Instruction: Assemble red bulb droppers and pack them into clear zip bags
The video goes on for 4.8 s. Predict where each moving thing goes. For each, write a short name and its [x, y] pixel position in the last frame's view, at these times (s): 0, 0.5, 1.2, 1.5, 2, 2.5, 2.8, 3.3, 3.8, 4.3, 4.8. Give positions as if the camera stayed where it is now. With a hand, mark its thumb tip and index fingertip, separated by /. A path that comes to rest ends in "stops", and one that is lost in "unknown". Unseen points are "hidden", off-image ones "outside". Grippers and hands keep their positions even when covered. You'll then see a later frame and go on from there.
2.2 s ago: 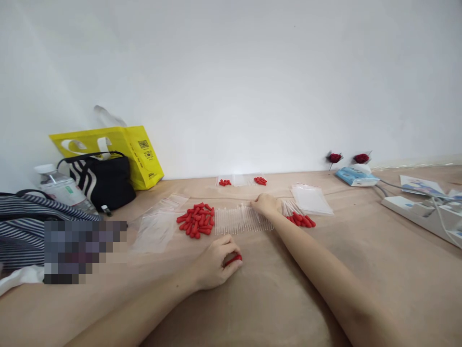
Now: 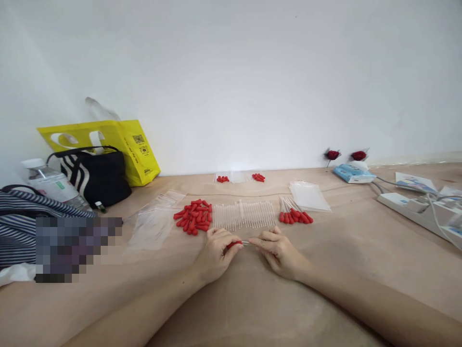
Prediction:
red rubber bulb: [235, 244] [237, 250] [236, 246] [245, 240] [289, 210] hidden hidden hidden hidden hidden hidden
clear glass dropper tube: [250, 243] [252, 248] [252, 239] [260, 223] [285, 200] hidden hidden hidden hidden hidden hidden
red rubber bulb: hidden hidden hidden hidden hidden hidden hidden hidden [197, 200] [194, 199] [189, 195]
clear glass dropper tube: hidden hidden hidden hidden hidden hidden hidden hidden [273, 212] [274, 219] [275, 222]
left hand: [241, 244]/[242, 249] [243, 250]/[243, 255] [241, 249]/[242, 249] [245, 244]/[245, 256] [243, 245]/[245, 242] [242, 245]/[244, 245] [227, 232]/[227, 234] [195, 201]/[199, 202] [197, 203]/[200, 201] [195, 202]/[198, 202] [193, 199]/[194, 198]
right hand: [260, 249]/[244, 243] [266, 250]/[244, 244] [256, 241]/[251, 236] [253, 232]/[254, 233] [284, 201]/[283, 194] [288, 204]/[288, 197] [273, 207]/[274, 208] [275, 210]/[278, 217] [271, 205]/[275, 214] [272, 213]/[275, 219] [276, 222]/[279, 228]

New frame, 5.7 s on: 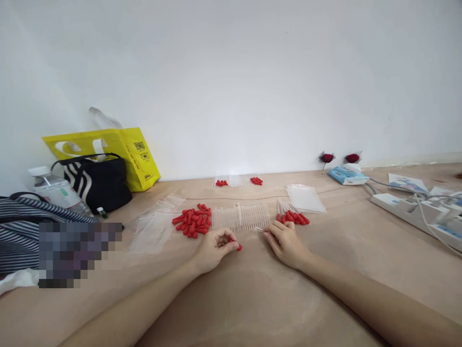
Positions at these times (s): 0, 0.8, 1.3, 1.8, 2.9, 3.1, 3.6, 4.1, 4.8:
red rubber bulb: [238, 248] [240, 250] [239, 240] [239, 243] [234, 240] [237, 242] [275, 215] [275, 221] [276, 221]
clear glass dropper tube: [266, 231] [260, 235] [255, 242] [253, 246] [249, 236] [251, 233] [274, 202] hidden hidden
left hand: [239, 245]/[235, 244] [239, 254]/[242, 248] [241, 243]/[245, 244] [242, 245]/[245, 251] [237, 241]/[240, 247] [242, 244]/[242, 251] [243, 250]/[245, 246] [241, 250]/[244, 251] [231, 240]/[233, 242]
right hand: [267, 234]/[263, 237] [265, 240]/[261, 241] [259, 245]/[253, 246] [256, 250]/[248, 248] [256, 238]/[254, 238] [259, 229]/[257, 228] [270, 196]/[268, 197] [272, 207]/[273, 205] [276, 217]/[275, 220]

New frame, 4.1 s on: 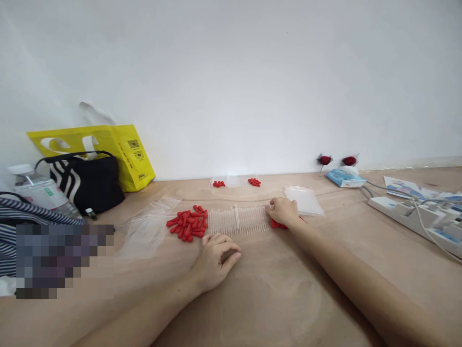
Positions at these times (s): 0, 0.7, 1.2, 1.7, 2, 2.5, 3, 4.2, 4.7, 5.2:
red rubber bulb: hidden hidden hidden [189, 200] [216, 235] [235, 251] [234, 248] [232, 255] [232, 256] [233, 249]
clear glass dropper tube: hidden hidden hidden [267, 215] [267, 217] [254, 242] [252, 248] [248, 254] [247, 255] [251, 245]
left hand: [238, 255]/[241, 255] [228, 243]/[230, 246] [192, 205]/[197, 205] [187, 203]/[187, 203] [213, 237]/[213, 237] [237, 256]/[242, 249] [236, 249]/[240, 250] [238, 255]/[239, 262] [238, 256]/[238, 262] [235, 250]/[238, 254]
right hand: [270, 209]/[271, 207] [274, 219]/[273, 223] [268, 213]/[270, 217] [265, 209]/[269, 213] [264, 214]/[265, 218] [260, 246]/[253, 246] [258, 253]/[250, 251] [253, 254]/[248, 257] [248, 254]/[247, 261] [250, 246]/[249, 239]

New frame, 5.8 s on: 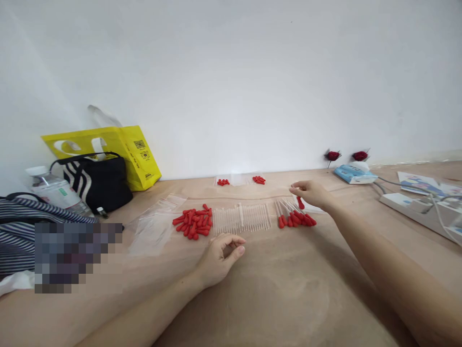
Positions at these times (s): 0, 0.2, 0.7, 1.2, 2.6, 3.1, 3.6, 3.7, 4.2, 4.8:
red rubber bulb: [300, 202] [308, 212] [309, 215] hidden hidden hidden hidden hidden hidden hidden
clear glass dropper tube: [295, 191] [299, 201] [299, 205] hidden hidden hidden hidden hidden hidden hidden
red rubber bulb: hidden hidden hidden hidden [231, 242] [235, 253] [236, 247] [237, 247] [236, 254] [237, 257]
clear glass dropper tube: hidden hidden hidden hidden [262, 237] [258, 246] [254, 250] [255, 251] [254, 253] [253, 256]
left hand: [243, 249]/[245, 245] [241, 248]/[244, 246] [242, 249]/[245, 249] [218, 224]/[218, 226] [229, 239]/[227, 237] [235, 254]/[239, 255] [239, 249]/[242, 251] [240, 248]/[242, 250] [241, 254]/[242, 259] [243, 258]/[243, 263]
right hand: [289, 191]/[289, 194] [297, 201]/[299, 203] [295, 205]/[300, 201] [273, 208]/[277, 213] [270, 242]/[260, 239] [266, 249]/[258, 249] [262, 255]/[254, 254] [261, 256]/[255, 257] [265, 256]/[253, 257] [256, 255]/[253, 261]

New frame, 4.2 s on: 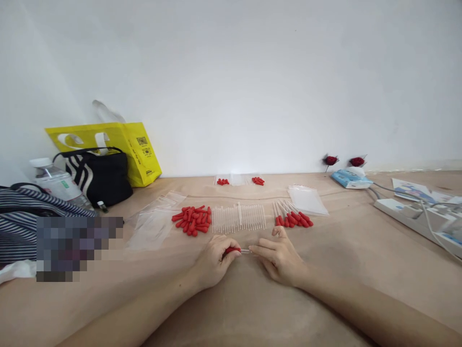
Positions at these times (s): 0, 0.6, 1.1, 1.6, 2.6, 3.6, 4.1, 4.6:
red rubber bulb: [233, 251] [234, 254] [230, 237] [251, 227] hidden hidden hidden hidden
clear glass dropper tube: [250, 251] [249, 253] [248, 228] [261, 207] hidden hidden hidden hidden
clear glass dropper tube: hidden hidden hidden hidden hidden [266, 218] [270, 227] [266, 228]
left hand: [238, 251]/[239, 256] [240, 254]/[240, 260] [236, 236]/[238, 241] [241, 240]/[237, 234] [214, 215]/[213, 218] unknown
right hand: [261, 253]/[249, 254] [252, 253]/[249, 258] [257, 236]/[257, 219] [256, 208]/[255, 219] [266, 211]/[270, 214] [261, 207]/[266, 214] [266, 230]/[271, 235] [265, 233]/[265, 236]

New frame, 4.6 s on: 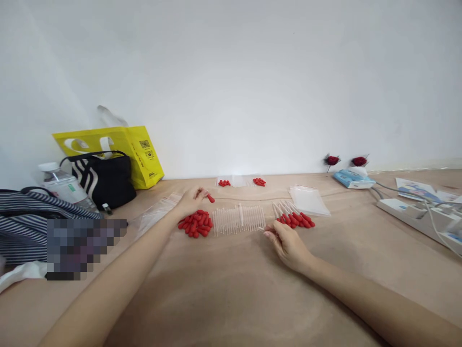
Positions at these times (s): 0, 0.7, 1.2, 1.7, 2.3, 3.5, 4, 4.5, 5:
red rubber bulb: [210, 198] [235, 252] [238, 247] [239, 256] [239, 257] [274, 219] [275, 223] [269, 223] [266, 221]
clear glass dropper tube: [267, 229] [255, 243] [254, 248] [254, 255] [251, 257] [270, 205] hidden hidden hidden
left hand: [208, 193]/[210, 202] [233, 254]/[238, 251] [239, 249]/[244, 251] [241, 256]/[244, 261] [242, 259]/[244, 262] [241, 253]/[243, 248] [242, 254]/[243, 258] [242, 254]/[243, 259] [197, 216]/[196, 217]
right hand: [267, 234]/[267, 237] [262, 247]/[257, 248] [258, 254]/[251, 254] [259, 256]/[251, 260] [253, 256]/[249, 262] [270, 206]/[270, 204] [271, 212]/[272, 208] [259, 214]/[268, 223] [259, 209]/[263, 217]

